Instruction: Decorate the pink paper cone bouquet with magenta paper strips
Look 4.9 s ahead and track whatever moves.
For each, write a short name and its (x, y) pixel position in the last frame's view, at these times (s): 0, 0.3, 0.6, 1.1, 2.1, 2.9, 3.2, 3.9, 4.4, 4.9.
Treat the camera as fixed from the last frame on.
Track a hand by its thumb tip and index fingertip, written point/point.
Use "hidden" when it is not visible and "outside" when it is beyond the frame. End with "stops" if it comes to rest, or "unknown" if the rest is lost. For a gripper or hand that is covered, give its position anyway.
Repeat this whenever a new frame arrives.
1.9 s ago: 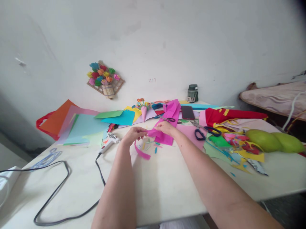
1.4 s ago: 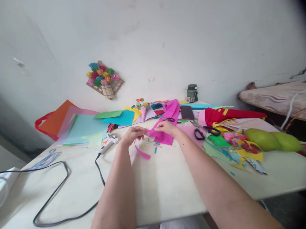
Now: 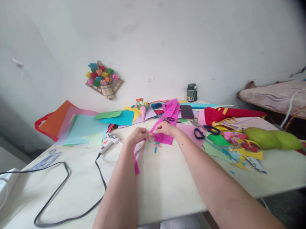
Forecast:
magenta paper strip: (150, 134) (149, 134) (149, 133) (149, 133) (147, 131) (147, 131) (147, 130) (148, 129) (145, 128) (146, 127)
left hand: (153, 135)/(149, 137) (152, 132)/(150, 136) (151, 132)/(146, 137) (152, 132)/(148, 136) (149, 131)/(146, 133) (148, 131)/(145, 134) (145, 131)/(142, 133) (141, 132)/(138, 134) (136, 129)/(132, 133) (135, 126)/(133, 130)
right hand: (153, 133)/(154, 133) (154, 131)/(155, 132) (154, 131)/(156, 131) (154, 131)/(159, 135) (150, 130)/(154, 133) (151, 129)/(155, 132) (153, 127)/(156, 130) (159, 125)/(163, 128) stops

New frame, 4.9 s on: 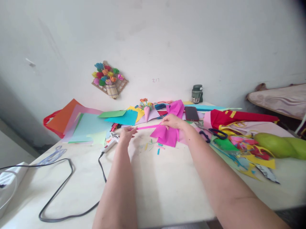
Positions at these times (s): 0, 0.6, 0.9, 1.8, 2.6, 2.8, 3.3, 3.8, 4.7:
magenta paper strip: (149, 127) (149, 129) (154, 129) (154, 126) (157, 118) (160, 117) (159, 112) (151, 108) (148, 113)
pink paper cone bouquet: (146, 109) (146, 109) (146, 109) (146, 109) (146, 108) (146, 108) (141, 105) (157, 107) (157, 110)
left hand: (139, 126)/(136, 130) (138, 125)/(137, 124) (154, 127)/(151, 133) (151, 125)/(146, 129) unknown
right hand: (162, 124)/(165, 128) (160, 126)/(163, 130) (157, 128)/(161, 131) (158, 126)/(159, 129) (162, 120)/(163, 121) (165, 119)/(166, 120) (163, 114)/(164, 116) (158, 112)/(158, 116) (157, 116)/(156, 117)

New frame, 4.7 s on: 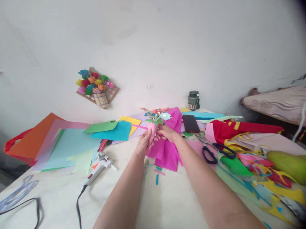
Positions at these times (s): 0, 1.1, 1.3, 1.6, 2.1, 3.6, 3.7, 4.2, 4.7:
magenta paper strip: (143, 128) (140, 125) (140, 126) (148, 127) (156, 132) (157, 130) (156, 130) (148, 128) (145, 128)
pink paper cone bouquet: (153, 126) (149, 124) (150, 124) (149, 122) (153, 123) (147, 126) (146, 125) (144, 126) (144, 127)
left hand: (152, 129)/(156, 134) (150, 128)/(148, 128) (151, 128)/(147, 128) (151, 131)/(147, 128) (148, 132)/(150, 127) (146, 128)/(148, 131) (145, 128)/(147, 131) (142, 128)/(148, 131) (141, 128)/(148, 129)
right hand: (153, 132)/(152, 132) (155, 128)/(157, 131) (154, 128)/(155, 131) (149, 129)/(152, 132) (152, 128)/(156, 131) (151, 133)/(154, 135) (152, 134)/(154, 136) (150, 129)/(153, 132) (148, 126)/(150, 131)

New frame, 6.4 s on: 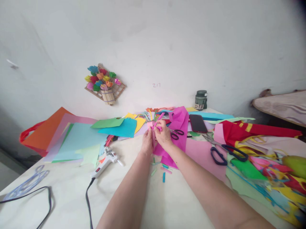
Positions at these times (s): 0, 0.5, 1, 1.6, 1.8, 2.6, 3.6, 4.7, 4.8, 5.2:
magenta paper strip: (156, 125) (160, 127) (156, 127) (151, 127) (148, 129) (151, 130) (151, 130) stops
right hand: (156, 127)/(155, 124) (156, 127)/(158, 124) (159, 129)/(157, 122) (157, 133)/(151, 124) (153, 135)/(145, 134) (156, 131)/(152, 131) (155, 132)/(153, 131) (159, 130)/(155, 129) (159, 130)/(155, 129) (158, 131)/(153, 131)

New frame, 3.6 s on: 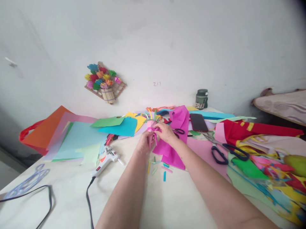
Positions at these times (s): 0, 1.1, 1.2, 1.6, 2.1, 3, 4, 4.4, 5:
magenta paper strip: (152, 129) (154, 130) (154, 131) (154, 130) (156, 131) (154, 132) (154, 134) (153, 135) (154, 137)
pink paper cone bouquet: hidden (154, 125) (154, 125) (154, 127) (156, 130) (155, 132) stops
right hand: (155, 130)/(153, 130) (160, 129)/(156, 128) (159, 129)/(156, 128) (159, 130)/(154, 130) (158, 130)/(154, 131) (158, 129)/(156, 131) (162, 131)/(161, 133) (163, 133)/(161, 134) (160, 135)/(157, 134)

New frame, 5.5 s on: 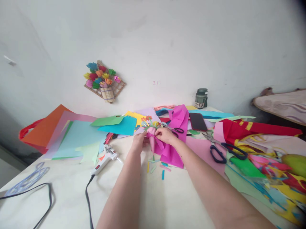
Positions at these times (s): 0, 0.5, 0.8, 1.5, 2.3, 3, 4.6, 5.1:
magenta paper strip: (151, 135) (149, 137) (147, 138) (163, 123) (160, 123) (162, 120) hidden hidden
pink paper cone bouquet: (151, 132) (148, 131) (144, 132) (127, 126) (140, 123) (148, 126) stops
left hand: (148, 131)/(147, 134) (148, 128)/(149, 129) (145, 130)/(146, 128) (137, 124)/(133, 122) (149, 123)/(144, 120) (157, 133)/(153, 128) (150, 137)/(149, 127) (151, 134)/(149, 127)
right hand: (158, 136)/(155, 136) (154, 136)/(152, 137) (153, 137)/(151, 137) (171, 123)/(168, 122) (159, 124)/(158, 120) (154, 128)/(151, 131) (154, 133)/(151, 125) (154, 131)/(150, 125)

